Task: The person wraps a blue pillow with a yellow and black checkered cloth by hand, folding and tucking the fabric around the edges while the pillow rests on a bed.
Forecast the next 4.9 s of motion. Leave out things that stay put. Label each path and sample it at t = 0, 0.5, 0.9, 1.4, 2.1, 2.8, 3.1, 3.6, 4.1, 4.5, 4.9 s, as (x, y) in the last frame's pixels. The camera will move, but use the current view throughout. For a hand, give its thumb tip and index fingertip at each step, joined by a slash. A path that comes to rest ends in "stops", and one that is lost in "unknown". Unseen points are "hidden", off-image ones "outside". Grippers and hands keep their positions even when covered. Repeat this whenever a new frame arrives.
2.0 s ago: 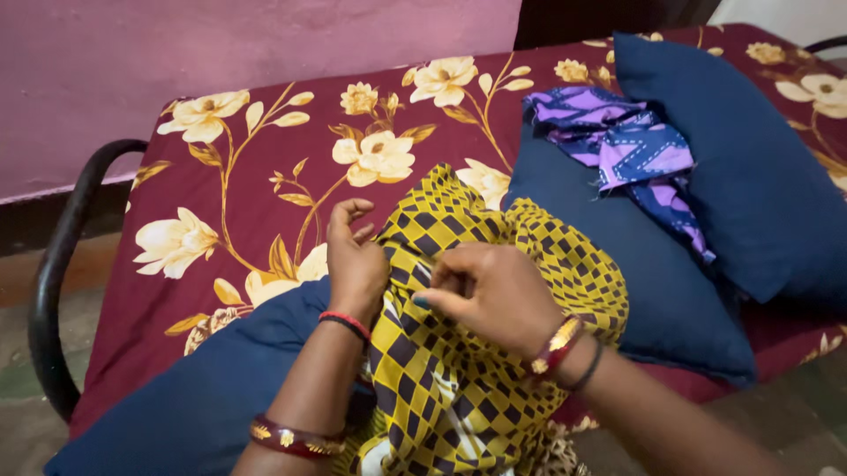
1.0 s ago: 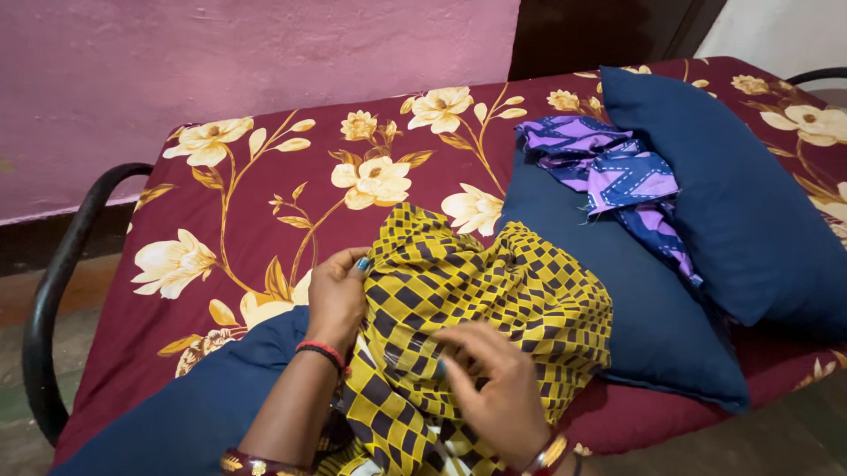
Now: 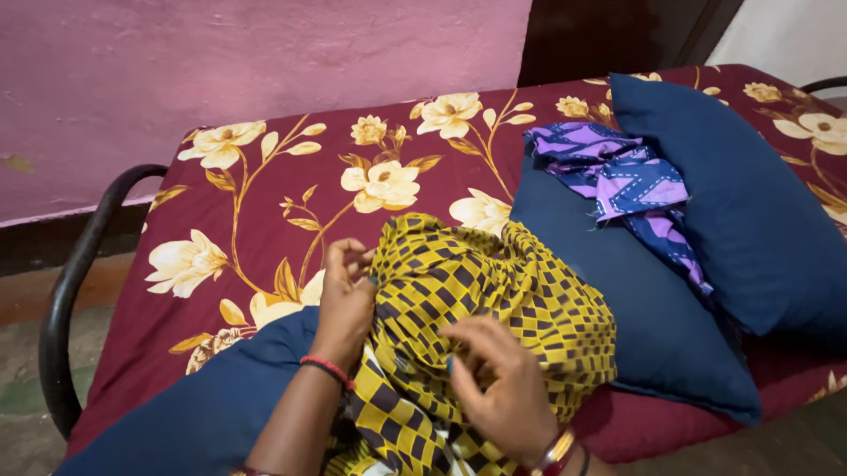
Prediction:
yellow and black checkered cloth: (463, 317) (473, 324) (469, 318) (473, 326) (471, 344) (473, 351) (463, 355) (480, 328) (460, 343) (466, 331) (454, 346)
left hand: (377, 280)/(365, 250) (376, 266)/(381, 272) (385, 289)/(365, 251) (380, 271)/(386, 263) (391, 289)/(382, 265) (409, 290)/(402, 276) (400, 268)/(395, 295) (401, 281)/(387, 273) (386, 269)/(416, 274) (407, 274)/(409, 282) (396, 284)/(413, 275)
right hand: (452, 364)/(442, 340) (432, 365)/(436, 359) (431, 366)/(431, 348) (439, 375)/(433, 367) (467, 216)/(457, 203) (429, 251)/(432, 248) (462, 253)/(462, 246) (424, 367)/(423, 356) (457, 337)/(456, 327) (463, 364)/(454, 341) (464, 329)/(458, 309)

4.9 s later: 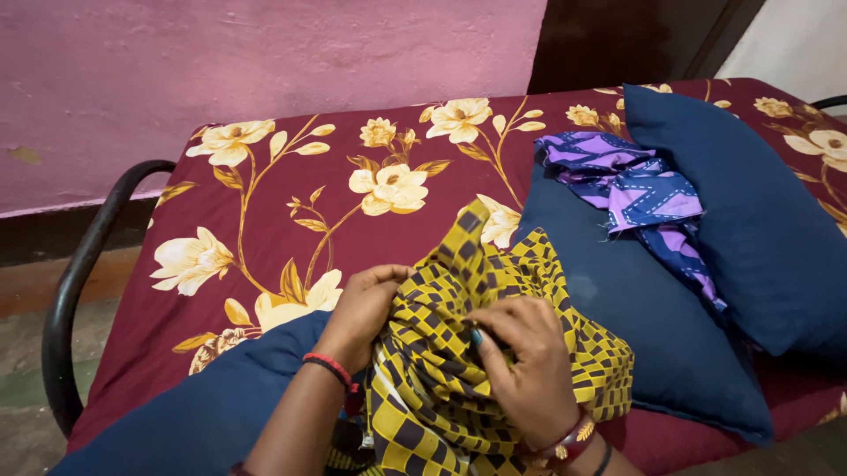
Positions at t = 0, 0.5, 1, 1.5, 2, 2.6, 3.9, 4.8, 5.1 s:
yellow and black checkered cloth: (466, 350) (480, 352) (484, 340) (482, 352) (479, 358) (477, 356) (466, 358) (482, 358) (484, 364)
right hand: (478, 335)/(472, 314) (499, 372)/(495, 334) (461, 380)/(465, 371) (514, 300)/(514, 295) (506, 226)/(494, 217) (493, 254)/(485, 248) (469, 347)/(470, 338) (520, 257)/(516, 237) (477, 303)/(462, 251)

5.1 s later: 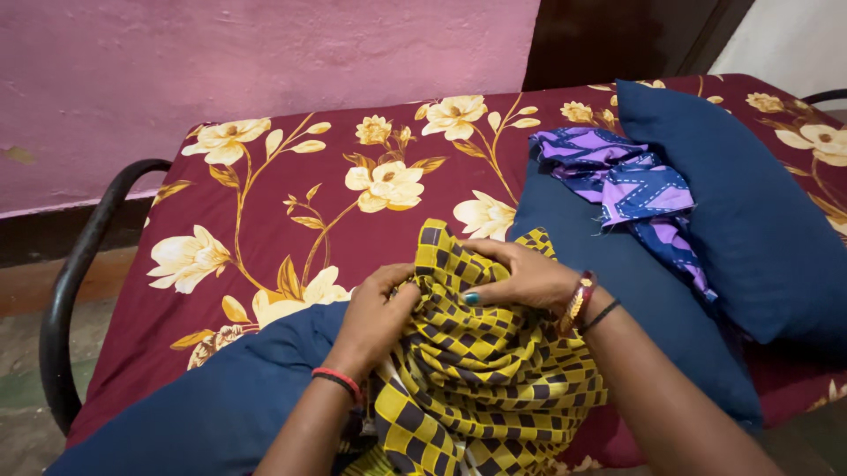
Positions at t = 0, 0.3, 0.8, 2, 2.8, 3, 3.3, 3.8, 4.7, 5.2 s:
left hand: (412, 287)/(420, 271) (424, 276)/(415, 256) (427, 299)/(416, 254) (421, 265)/(421, 257) (438, 315)/(418, 264) (439, 317)/(421, 252) (437, 313)/(424, 248) (438, 302)/(412, 252) (429, 280)/(426, 257) (406, 281)/(425, 248)
right hand: (471, 297)/(457, 245) (476, 304)/(470, 250) (455, 324)/(457, 295) (519, 274)/(507, 250) (500, 220)/(479, 209) (478, 233)/(461, 237) (488, 226)/(473, 236) (475, 312)/(473, 294) (482, 305)/(485, 299) (491, 291)/(493, 282)

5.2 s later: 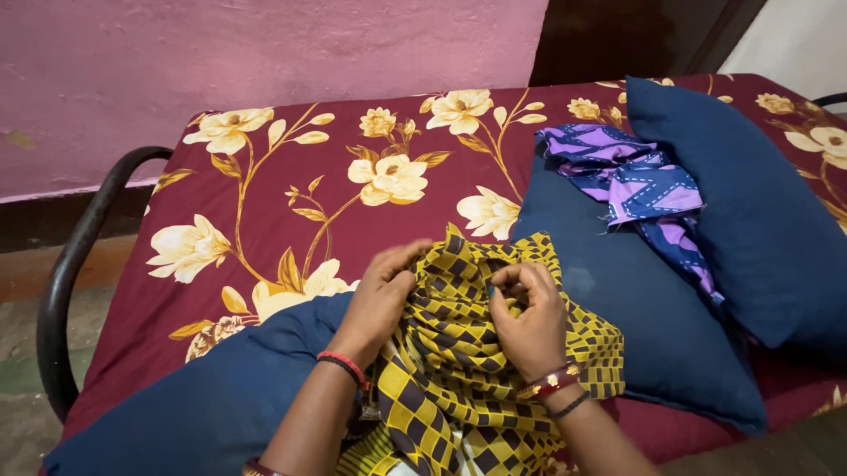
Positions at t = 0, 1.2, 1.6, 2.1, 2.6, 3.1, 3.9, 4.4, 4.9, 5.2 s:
yellow and black checkered cloth: (474, 360) (477, 363) (478, 366) (479, 366) (476, 367) (475, 367) (475, 344) (472, 332) (593, 176) (536, 274)
dark blue pillow: (230, 399) (230, 399) (230, 399) (230, 399) (230, 399) (230, 399) (230, 399) (213, 413) (163, 308) (234, 391)
left hand: (410, 277)/(429, 245) (431, 289)/(415, 251) (433, 308)/(428, 226) (433, 313)/(428, 240) (428, 295)/(407, 242) (429, 291)/(397, 241) (376, 334)/(346, 255) (390, 288)/(349, 271) (466, 224)/(407, 193) (473, 323)/(431, 296)
right hand: (495, 289)/(497, 280) (489, 266)/(479, 235) (483, 300)/(466, 248) (474, 298)/(461, 230) (476, 298)/(482, 246) (480, 296)/(487, 247) (502, 276)/(498, 247) (480, 275)/(505, 196) (538, 240)/(661, 141) (522, 316)/(588, 235)

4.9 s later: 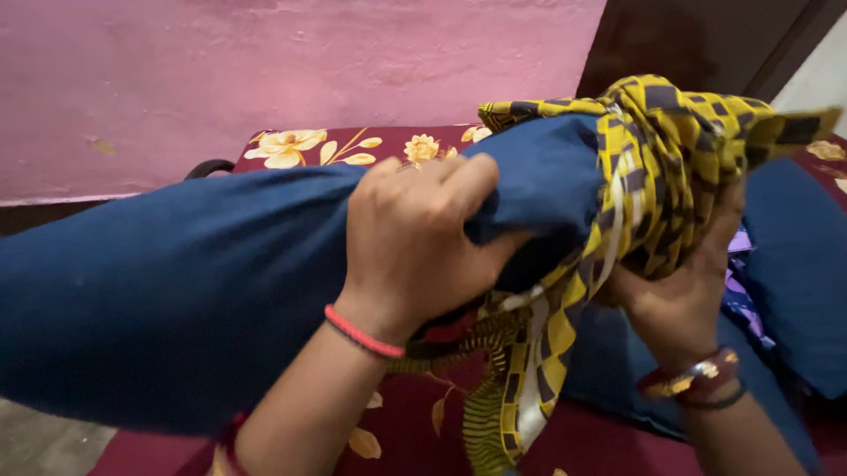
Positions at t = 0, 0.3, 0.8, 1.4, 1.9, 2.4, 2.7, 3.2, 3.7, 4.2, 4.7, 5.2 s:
yellow and black checkered cloth: (648, 198) (579, 292) (599, 286) (607, 292) (603, 316) (624, 311) (616, 319) (629, 341) (619, 341) (559, 301) (550, 298) (556, 312)
dark blue pillow: (278, 284) (304, 372) (328, 361) (336, 364) (424, 345) stops
left hand: (526, 235)/(475, 202) (519, 332)/(479, 302) (506, 352)/(476, 305) (487, 391)/(507, 300) (482, 343)/(509, 290) (562, 306)/(587, 277) (556, 305)/(567, 287) (567, 307)/(579, 292) (557, 285)/(571, 268) (411, 300)/(425, 284) (544, 402)/(552, 379) (489, 395)/(476, 392)
right hand: (588, 257)/(721, 169) (563, 332)/(636, 257) (560, 336)/(587, 322) (550, 355)/(549, 347) (508, 378)/(507, 371) (571, 399)/(567, 375) (687, 364)/(749, 312) (690, 357)/(702, 336) (688, 304)/(682, 325) (665, 252)/(653, 269) (659, 246)/(646, 255) (669, 226)/(657, 246)

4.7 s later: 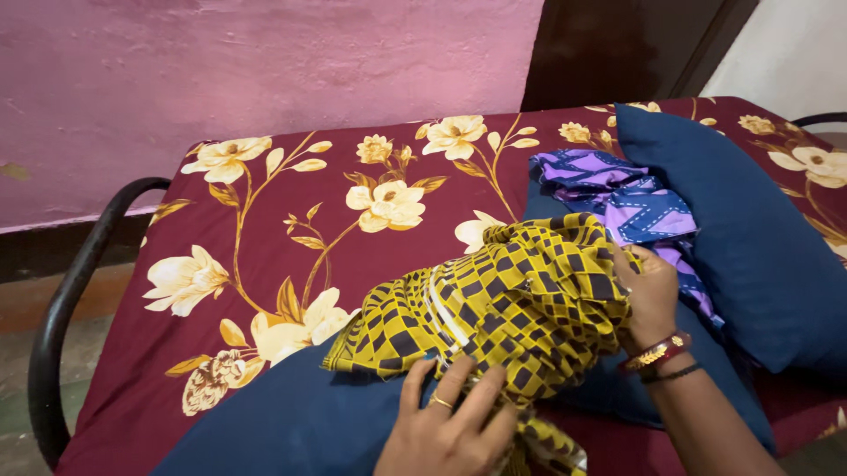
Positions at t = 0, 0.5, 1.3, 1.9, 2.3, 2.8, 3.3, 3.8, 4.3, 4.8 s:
yellow and black checkered cloth: (510, 311) (512, 329) (492, 331) (484, 307) (442, 340) (446, 348) (446, 353) (438, 350) (432, 350) (426, 350)
dark blue pillow: (318, 426) (318, 426) (228, 446) (155, 425) (224, 376) (233, 383) stops
left hand: (508, 425)/(514, 399) (448, 428)/(435, 427) (349, 436)/(358, 393) (306, 426)/(318, 330) (302, 447)/(331, 361) (366, 396)/(367, 361) (463, 408)/(450, 366) (457, 398)/(448, 388) (489, 395)/(445, 372) (484, 394)/(458, 358)
right hand: (611, 247)/(600, 256) (616, 230)/(607, 250) (592, 198)/(603, 205) (647, 197)/(633, 214) (581, 317)/(575, 310) (490, 399)/(499, 377) (476, 469)/(471, 455) (559, 425)/(573, 435) (495, 467)/(501, 459) (583, 393)/(579, 375)

